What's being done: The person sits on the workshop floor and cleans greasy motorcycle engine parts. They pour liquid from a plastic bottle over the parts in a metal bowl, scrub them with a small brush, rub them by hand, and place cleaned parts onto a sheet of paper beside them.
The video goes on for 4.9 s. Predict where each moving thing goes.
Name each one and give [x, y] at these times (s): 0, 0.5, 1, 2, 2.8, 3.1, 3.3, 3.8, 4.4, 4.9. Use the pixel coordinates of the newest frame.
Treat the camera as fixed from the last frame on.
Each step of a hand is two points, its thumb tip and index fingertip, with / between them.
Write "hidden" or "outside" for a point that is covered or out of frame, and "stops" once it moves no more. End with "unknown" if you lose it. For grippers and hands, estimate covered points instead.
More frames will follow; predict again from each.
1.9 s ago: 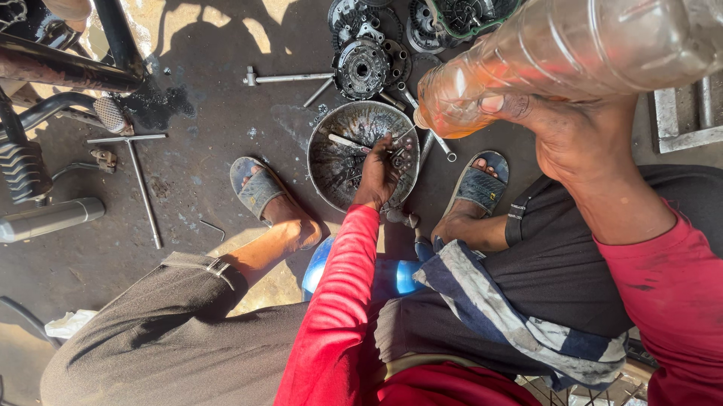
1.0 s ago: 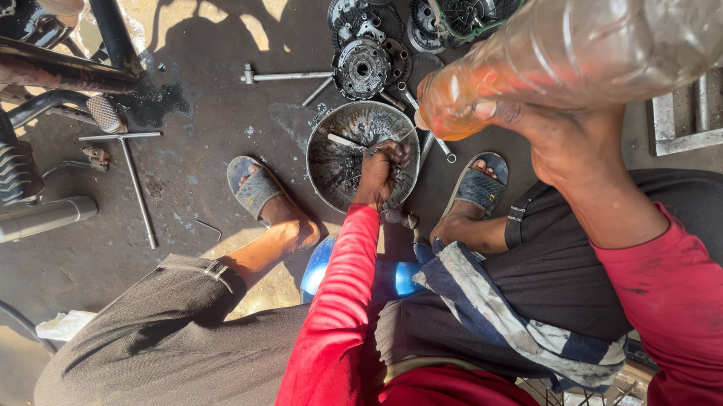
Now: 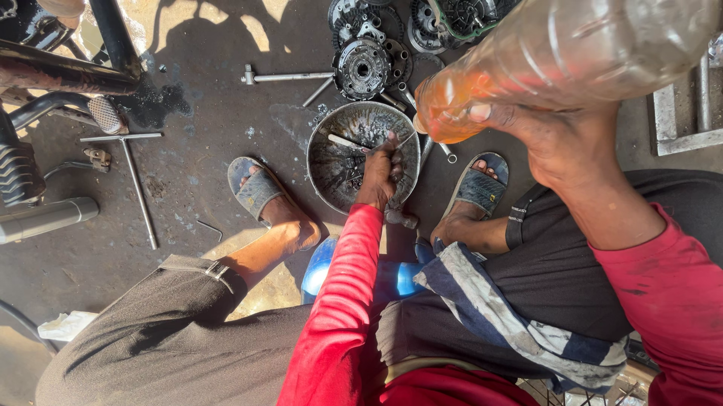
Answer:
clear plastic bottle of orange liquid: [559, 62] [567, 56] [568, 52] [569, 55] [573, 54] [571, 54] [570, 52] [569, 56] [572, 67] [570, 68]
left hand: [389, 134]/[393, 145] [397, 137]/[396, 136] [391, 151]/[400, 133] [391, 141]/[397, 130] [386, 130]/[393, 134] [403, 132]/[409, 137] [386, 127]/[406, 131] [382, 126]/[390, 139] [393, 135]/[401, 132] [377, 129]/[393, 134]
right hand: [483, 112]/[509, 67] [489, 107]/[521, 55] [493, 103]/[525, 54] [489, 110]/[520, 60] [492, 107]/[520, 57] [491, 107]/[522, 56] [492, 106]/[522, 58] [489, 110]/[519, 68] [489, 113]/[518, 71] [487, 114]/[509, 73]

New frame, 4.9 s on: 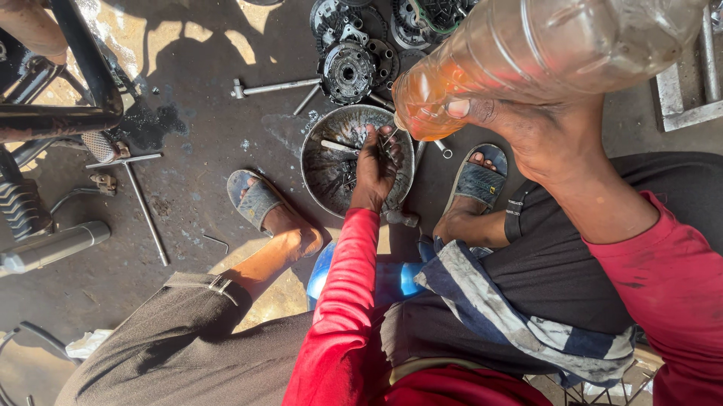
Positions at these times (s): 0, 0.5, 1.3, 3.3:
clear plastic bottle of orange liquid: [542, 56] [556, 48] [495, 49] hidden
handful of small metal engine parts: [386, 158] [389, 153] [383, 135] outside
left hand: [370, 129]/[387, 133] [391, 138]/[394, 123] [393, 134]/[405, 119] outside
right hand: [463, 111]/[481, 68] [472, 91]/[503, 36] [515, 46]/[543, 13] unknown

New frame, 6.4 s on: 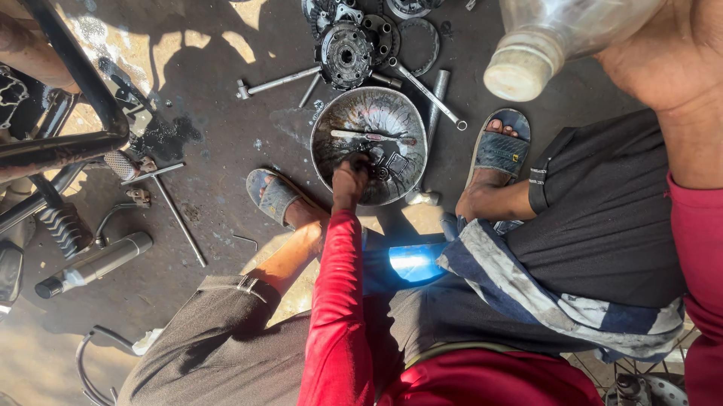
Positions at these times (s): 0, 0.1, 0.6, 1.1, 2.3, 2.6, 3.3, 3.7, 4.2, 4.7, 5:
clear plastic bottle of orange liquid: [571, 20] [568, 21] hidden hidden [511, 8] outside [546, 1] outside outside outside outside
bunch of dark greasy metal pieces: [366, 167] [365, 166] [370, 159] [361, 155] [381, 153] [395, 146] [405, 140] [420, 129] [417, 134] [419, 125] [417, 131]
left hand: [368, 162]/[367, 153] [371, 162]/[368, 154] [382, 152]/[375, 148] [371, 150]/[372, 147] [399, 147]/[393, 147] [408, 149]/[404, 132] [422, 140]/[421, 133] [412, 122]/[422, 109] [400, 113]/[423, 116] [417, 120]/[426, 106] [423, 119]/[424, 116]

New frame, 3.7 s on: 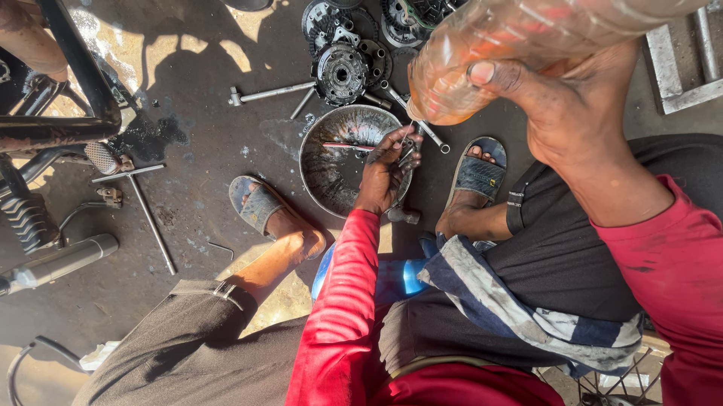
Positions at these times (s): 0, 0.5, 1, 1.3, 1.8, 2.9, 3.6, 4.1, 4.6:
clear plastic bottle of orange liquid: [537, 39] [534, 37] [533, 39] [528, 38] [524, 32] [538, 32] [533, 32] stops
left hand: [399, 144]/[409, 132] [389, 134]/[410, 139] [404, 142]/[414, 130] [410, 142]/[410, 139] [395, 139]/[401, 140] [400, 142]/[401, 140] [398, 155]/[402, 134] [394, 154]/[403, 136] [412, 156]/[411, 135]
right hand: [484, 72]/[512, 17] [483, 69]/[514, 25] [480, 73]/[508, 23] [478, 77]/[511, 19] [482, 73]/[510, 26] [474, 81]/[497, 27] [474, 75]/[498, 21] [478, 68]/[509, 10] [482, 62]/[516, 7]

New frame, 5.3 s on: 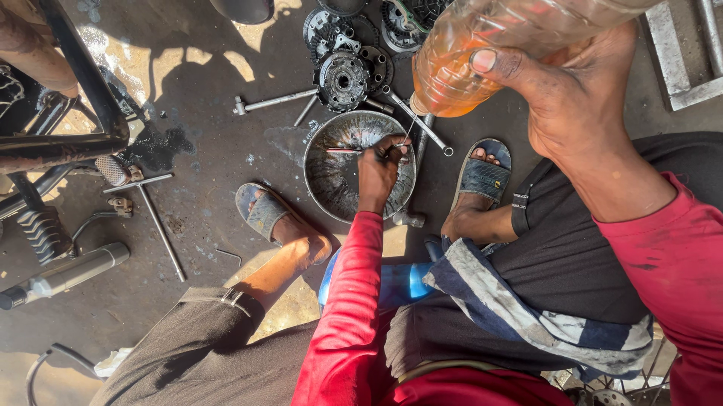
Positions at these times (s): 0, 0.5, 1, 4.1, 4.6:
clear plastic bottle of orange liquid: [523, 34] [494, 38] [477, 41] hidden [529, 68]
bunch of dark greasy metal pieces: [394, 152] [396, 143] [387, 136] outside hidden
left hand: [400, 149]/[405, 140] [408, 140]/[407, 129] [398, 130]/[405, 117] outside [370, 179]/[375, 175]

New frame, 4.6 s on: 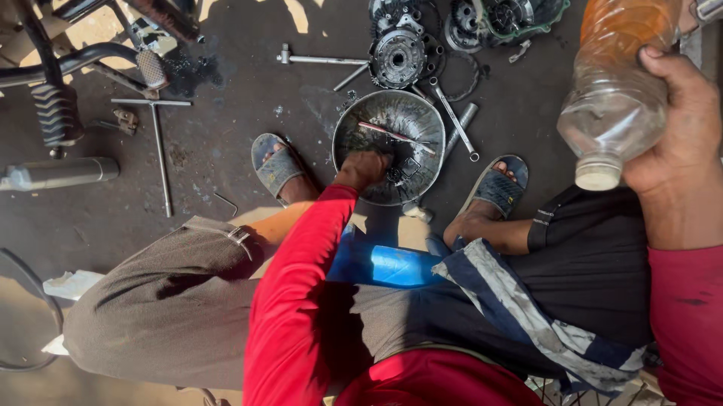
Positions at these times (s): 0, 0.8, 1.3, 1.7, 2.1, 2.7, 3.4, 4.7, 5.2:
clear plastic bottle of orange liquid: [621, 73] [661, 45] [614, 52] [606, 59] [602, 55] [545, 139] [573, 129] stops
small toothbrush: [396, 136] [396, 136] [396, 136] [396, 136] [396, 136] [396, 136] [396, 136] [399, 160] [400, 147]
small black engine part: [382, 165] [391, 149] [398, 147] [400, 151] [397, 146] [378, 158] [362, 149] [364, 157] [376, 153]
left hand: [385, 167]/[390, 165] [408, 149]/[403, 140] [413, 152]/[408, 138] [413, 156]/[415, 138] [411, 147]/[413, 140] [389, 145]/[390, 143] [368, 139]/[370, 135] [359, 137]/[363, 134] [370, 134]/[381, 127]
right hand: [656, 63]/[626, 46] [584, 90]/[637, 23] [524, 105]/[560, 59] [519, 111]/[548, 68] [521, 103]/[552, 51] [545, 118]/[546, 128] [430, 116]/[426, 106] [412, 185]/[413, 174] [405, 185]/[395, 157]

